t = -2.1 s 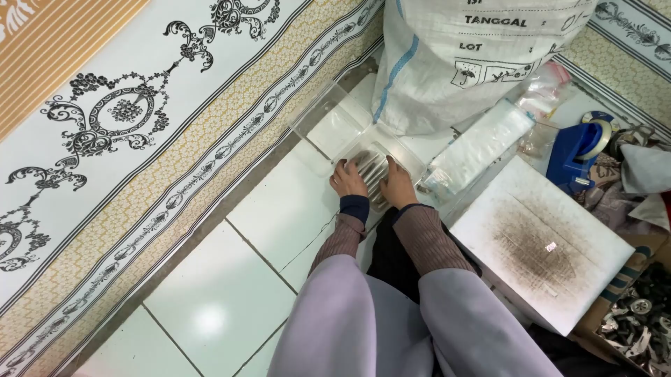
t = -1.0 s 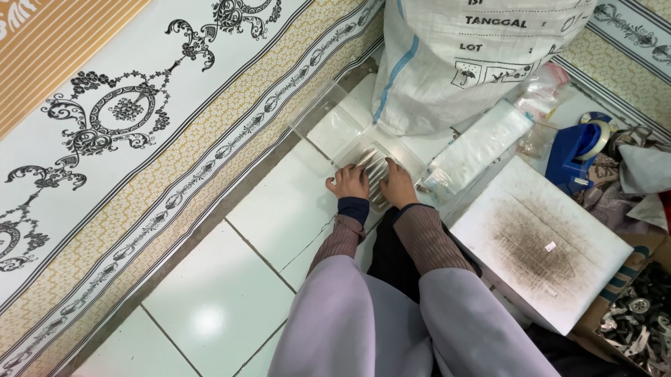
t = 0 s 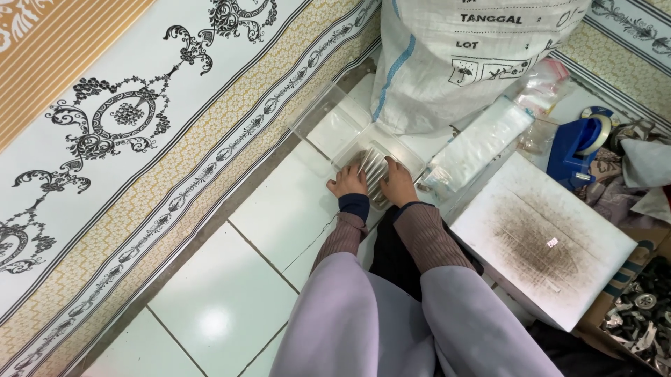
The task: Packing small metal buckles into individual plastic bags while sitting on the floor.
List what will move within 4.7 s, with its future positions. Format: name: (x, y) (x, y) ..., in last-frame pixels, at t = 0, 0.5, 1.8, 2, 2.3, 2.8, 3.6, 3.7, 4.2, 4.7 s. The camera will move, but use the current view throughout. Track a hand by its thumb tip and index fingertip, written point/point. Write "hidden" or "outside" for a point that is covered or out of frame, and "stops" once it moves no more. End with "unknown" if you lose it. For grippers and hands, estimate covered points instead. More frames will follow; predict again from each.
round metal buckle: hidden hidden hidden hidden hidden (620, 307) (609, 298) (582, 293) (542, 267) hidden
left hand: (361, 168)/(358, 165) (367, 171)/(359, 166) (640, 310)/(654, 301) (610, 308)/(618, 294) (594, 308)/(601, 299) (609, 310)/(618, 298) (592, 291)/(596, 281) (564, 283)/(567, 272) (533, 266)/(536, 257) (583, 288)/(591, 270)
right hand: (383, 178)/(387, 156) (383, 175)/(382, 159) outside (649, 330)/(656, 329) (634, 315)/(650, 302) (610, 313)/(623, 305) (617, 314)/(634, 309) (592, 311)/(603, 303) (525, 290)/(541, 271) (606, 314)/(639, 304)

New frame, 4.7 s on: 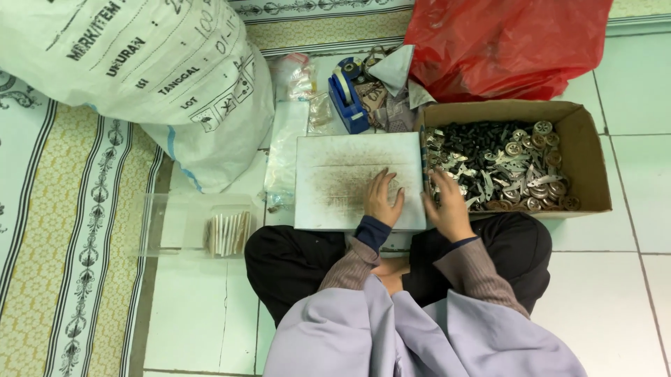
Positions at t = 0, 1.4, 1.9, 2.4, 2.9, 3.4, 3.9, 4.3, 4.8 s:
round metal buckle: hidden hidden hidden (467, 171) (463, 173) (404, 193) (380, 208) stops
left hand: (403, 188)/(395, 172) (473, 186)/(473, 178) (472, 184)/(471, 176) (466, 172)/(464, 167) (462, 169)/(462, 166) (400, 195)/(404, 186) (378, 207)/(372, 196) (455, 180)/(453, 167) (446, 182)/(445, 179)
right hand: (423, 195)/(430, 172) (521, 191)/(560, 180) (533, 195)/(544, 188) (471, 177)/(469, 169) (474, 170)/(473, 165) (413, 196)/(414, 187) (393, 203)/(395, 192) (471, 162)/(474, 156) (463, 181)/(460, 170)

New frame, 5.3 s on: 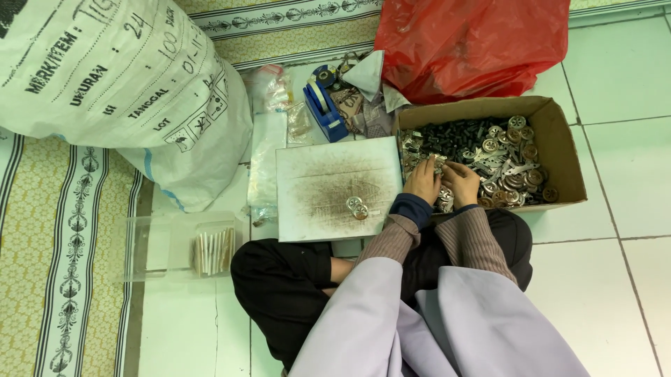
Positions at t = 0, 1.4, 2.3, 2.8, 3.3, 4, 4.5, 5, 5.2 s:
round metal buckle: (438, 165) (434, 171) (365, 205) (356, 202) (368, 191) stops
left hand: (439, 173)/(433, 154) (439, 178)/(436, 156) (361, 207)/(357, 195) (357, 214)/(351, 199) (367, 194)/(358, 185) (433, 195)/(433, 189) (433, 187)/(435, 184) (442, 171)/(443, 169) (441, 168)/(441, 166)
right hand: (443, 165)/(448, 163) (439, 167)/(446, 161) (372, 205)/(376, 182) (365, 215)/(364, 198) (395, 194)/(399, 175) (446, 193)/(441, 180) (450, 186)/(445, 181) (450, 172)/(455, 166) (451, 168)/(453, 167)

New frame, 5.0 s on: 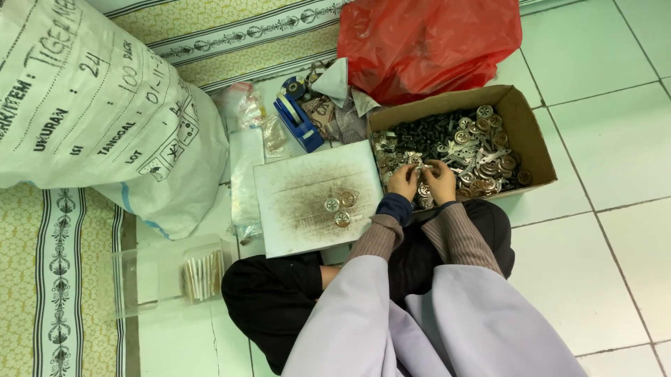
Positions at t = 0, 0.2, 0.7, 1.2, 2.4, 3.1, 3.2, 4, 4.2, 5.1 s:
round metal buckle: (420, 167) (420, 168) (420, 169) (412, 166) (352, 210) stops
round metal buckle: hidden hidden hidden hidden hidden hidden hidden (418, 166) (416, 170) (333, 193)
left hand: (415, 168)/(416, 166) (413, 166)/(413, 164) (414, 169)/(411, 169) (406, 170)/(404, 163) (343, 219)/(344, 203) (414, 180)/(416, 169) (413, 179)/(417, 165) (415, 175)/(411, 159) (413, 177)/(409, 164) (325, 198)/(324, 193)
right hand: (423, 168)/(427, 162) (423, 165)/(425, 163) (424, 171)/(428, 160) (412, 171)/(414, 159) (352, 221)/(346, 207) (422, 172)/(421, 160) (425, 175)/(423, 163) (418, 167)/(420, 161) (421, 166)/(421, 163) (334, 198)/(335, 187)

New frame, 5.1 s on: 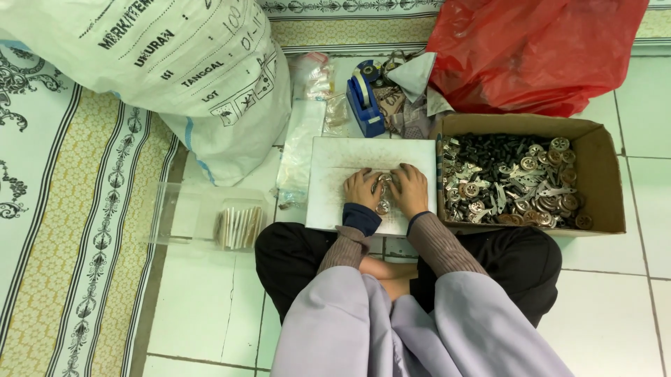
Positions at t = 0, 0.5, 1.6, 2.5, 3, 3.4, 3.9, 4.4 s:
round metal buckle: hidden hidden (480, 175) (392, 216) stops
left hand: (382, 179)/(381, 174) (384, 169)/(382, 165) (477, 182)/(480, 165) (390, 220)/(392, 214) (401, 210)/(403, 202) (478, 184)/(483, 172) (466, 193)/(468, 187) (473, 181)/(476, 164)
right hand: (388, 181)/(392, 171) (445, 168)/(444, 160) (480, 175)/(488, 170) (394, 221)/(397, 214) (423, 204)/(426, 195) (483, 193)/(486, 188) (468, 196)/(469, 186) (480, 178)/(479, 175)

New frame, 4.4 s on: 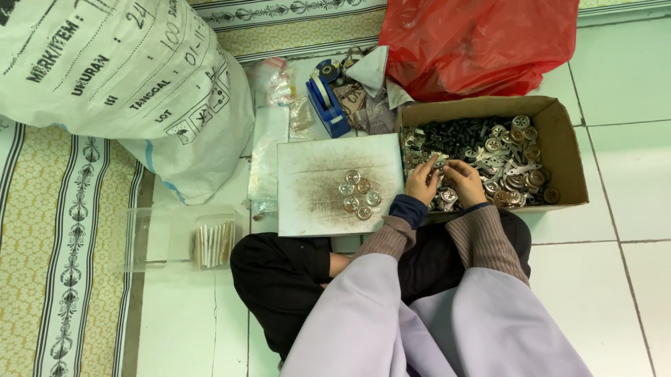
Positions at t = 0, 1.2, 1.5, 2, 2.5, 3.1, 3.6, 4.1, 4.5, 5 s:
round metal buckle: (439, 164) (381, 179) stops
round metal buckle: hidden hidden hidden hidden (445, 159) (374, 191) (349, 191) (339, 201) (336, 201) (332, 201)
left hand: (436, 170)/(437, 153) (374, 182)/(375, 177) (444, 165)/(448, 150) (431, 183)/(429, 170) (444, 156)/(446, 151) (371, 196)/(365, 195) (348, 206)/(344, 200) (340, 212)/(334, 202) (364, 196)/(362, 189) (438, 195)/(438, 184)
right hand: (443, 166)/(442, 163) (402, 175)/(401, 163) (446, 167)/(446, 160) (442, 174)/(437, 167) (449, 160)/(451, 157) (374, 196)/(378, 192) (351, 200)/(347, 182) (338, 205)/(335, 200) (386, 184)/(381, 174) (453, 189)/(455, 183)

